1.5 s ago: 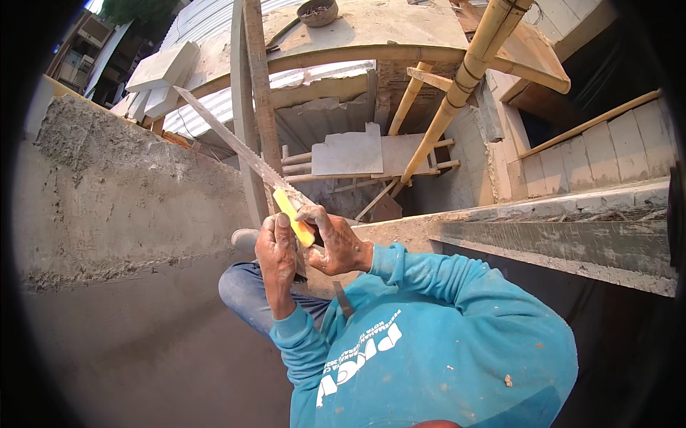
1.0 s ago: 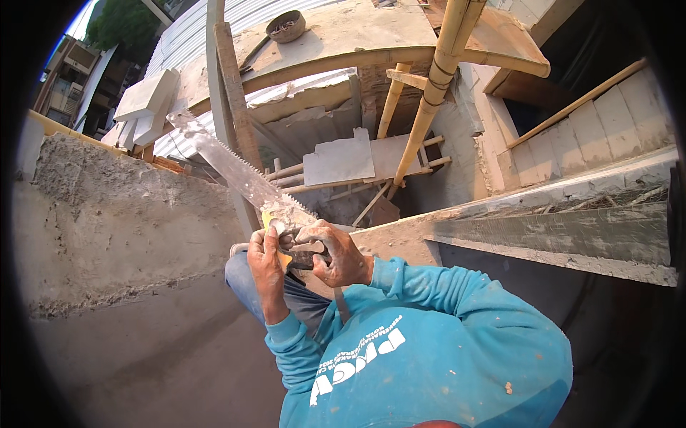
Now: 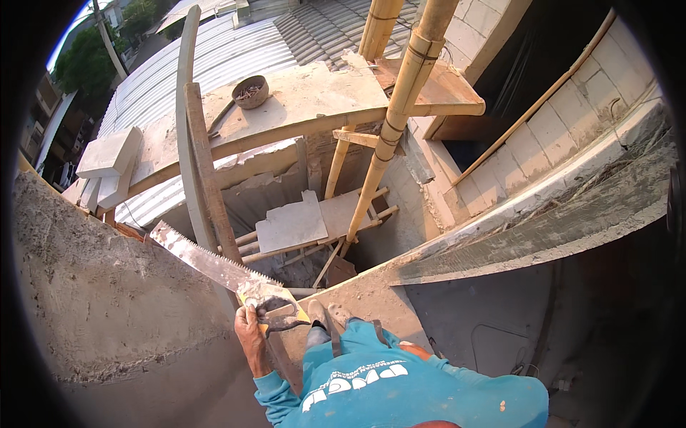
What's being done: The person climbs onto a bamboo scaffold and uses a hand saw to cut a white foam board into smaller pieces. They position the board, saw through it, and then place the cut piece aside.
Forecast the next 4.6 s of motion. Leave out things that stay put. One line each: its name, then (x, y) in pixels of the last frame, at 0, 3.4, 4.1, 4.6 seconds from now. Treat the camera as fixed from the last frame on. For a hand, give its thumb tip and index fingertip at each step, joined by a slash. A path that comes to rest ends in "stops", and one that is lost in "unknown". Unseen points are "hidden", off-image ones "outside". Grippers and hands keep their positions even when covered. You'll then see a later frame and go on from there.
hand saw with yellow and black handle: (227, 275) (163, 162) (154, 102) (133, 100)
left hand: (249, 303)/(256, 306) (171, 166)/(172, 180) (149, 99)/(157, 118) (129, 94)/(132, 112)

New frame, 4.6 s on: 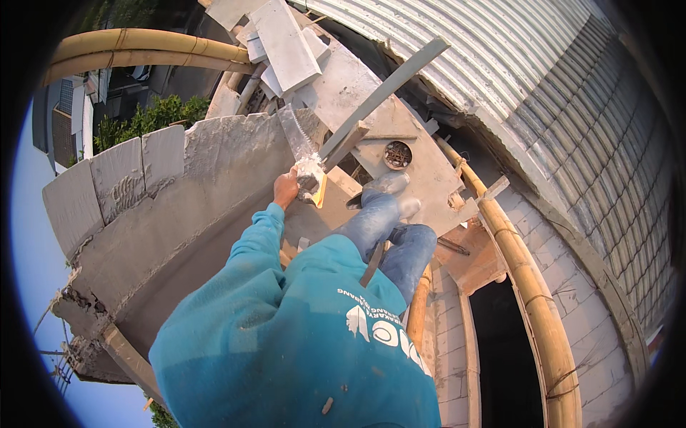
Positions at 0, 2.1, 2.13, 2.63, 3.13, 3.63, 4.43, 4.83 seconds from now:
hand saw with yellow and black handle: (302, 152) (236, 43) (234, 42) (288, 1) outside outside outside (143, 9)
left hand: (296, 172)/(295, 175) (258, 53)/(273, 69) (255, 50)/(270, 67) (65, 77)/(63, 98) unknown
right hand: (463, 270)/(461, 271) (253, 57)/(247, 42) (254, 55)/(246, 44) (309, 2)/outside outside (341, 6)/(352, 6) outside outside

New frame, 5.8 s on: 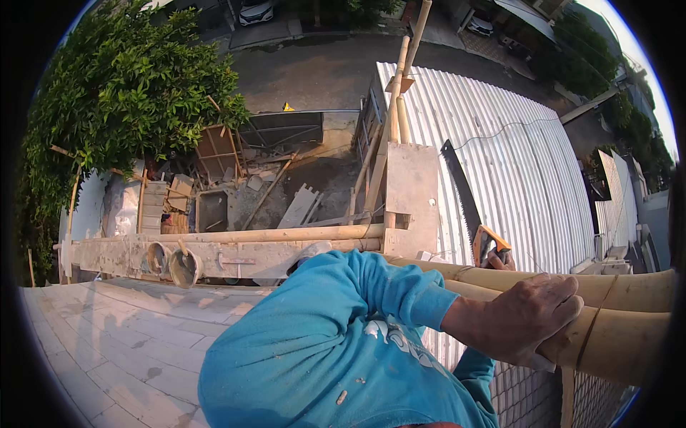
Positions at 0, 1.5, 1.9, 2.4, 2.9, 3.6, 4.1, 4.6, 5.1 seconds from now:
hand saw with yellow and black handle: (472, 214) (322, 331) (323, 335) (356, 342) (355, 334) (361, 333) (373, 339) (373, 337) (362, 330)
long white foam block: (417, 312) (417, 312) (417, 312) (417, 312) (414, 303) (410, 303) stops
left hand: (541, 362)/(570, 302) (563, 306)/(593, 238) (567, 288)/(588, 238) (405, 336)/(413, 331) (405, 329)/(418, 324) (397, 334)/(416, 331) stops
right hand: (504, 273)/(502, 274) (300, 322)/(299, 328) (301, 323)/(297, 327) (337, 328)/(333, 332) (334, 317)/(330, 319) (340, 317)/(338, 320) (356, 325)/(359, 335) (354, 323)/(357, 333) (344, 318)/(347, 328)

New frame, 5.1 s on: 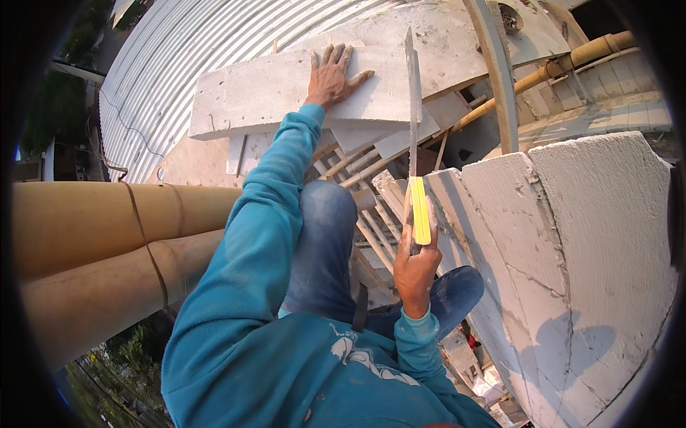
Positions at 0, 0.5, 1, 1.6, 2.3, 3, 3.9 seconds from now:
hand saw with yellow and black handle: (414, 150) (415, 107) (417, 108) (419, 121) (415, 182) (418, 112) (416, 106)
right hand: (408, 215)/(429, 191) (410, 167)/(433, 142) (407, 176)/(429, 151) (412, 191)/(435, 165) (411, 246)/(427, 222) (412, 177)/(428, 155) (413, 180)/(426, 160)

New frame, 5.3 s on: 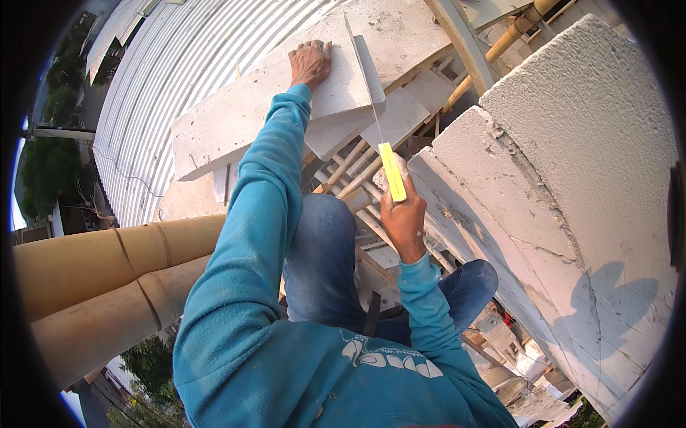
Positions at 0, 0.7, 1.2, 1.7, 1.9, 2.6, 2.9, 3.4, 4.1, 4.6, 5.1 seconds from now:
hand saw with yellow and black handle: (377, 123) (372, 93) (372, 84) (378, 123) (385, 161) (376, 126) (377, 90) (372, 103) (380, 124) (378, 105) (375, 111)
right hand: (389, 200)/(404, 165) (390, 159)/(400, 128) (387, 147)/(396, 122) (393, 200)/(403, 173) (399, 220)/(410, 192) (393, 194)/(399, 166) (387, 149)/(396, 122) (390, 168)/(399, 136) (400, 191)/(406, 161) (392, 171)/(398, 148) (389, 172)/(397, 143)

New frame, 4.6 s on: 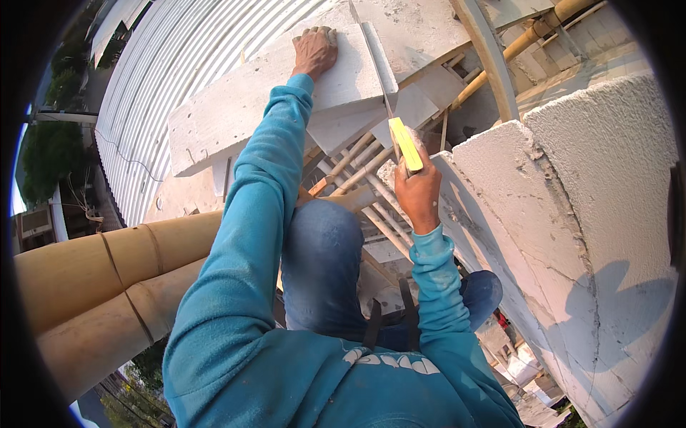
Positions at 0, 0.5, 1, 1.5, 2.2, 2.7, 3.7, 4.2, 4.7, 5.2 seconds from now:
hand saw with yellow and black handle: (387, 104) (384, 109) (384, 125) (387, 131) (373, 89) (376, 87) (380, 101) (382, 131) (387, 148) (390, 157)
long white foam block: (277, 94) (273, 96) (271, 98) (271, 97) (263, 99) stops
left hand: (329, 32)/(324, 31) (329, 31)/(324, 30) (324, 32)/(319, 30) (323, 28)/(317, 27) (339, 31)/(326, 20) (386, 85)/(379, 56) stops
right hand: (399, 175)/(407, 151) (397, 175)/(406, 145) (401, 196)/(411, 162) (406, 201)/(412, 176) (387, 139)/(395, 111) (382, 141)/(395, 112) (383, 157)/(397, 133) (388, 201)/(405, 164) (395, 214)/(412, 181) (398, 223)/(414, 190)

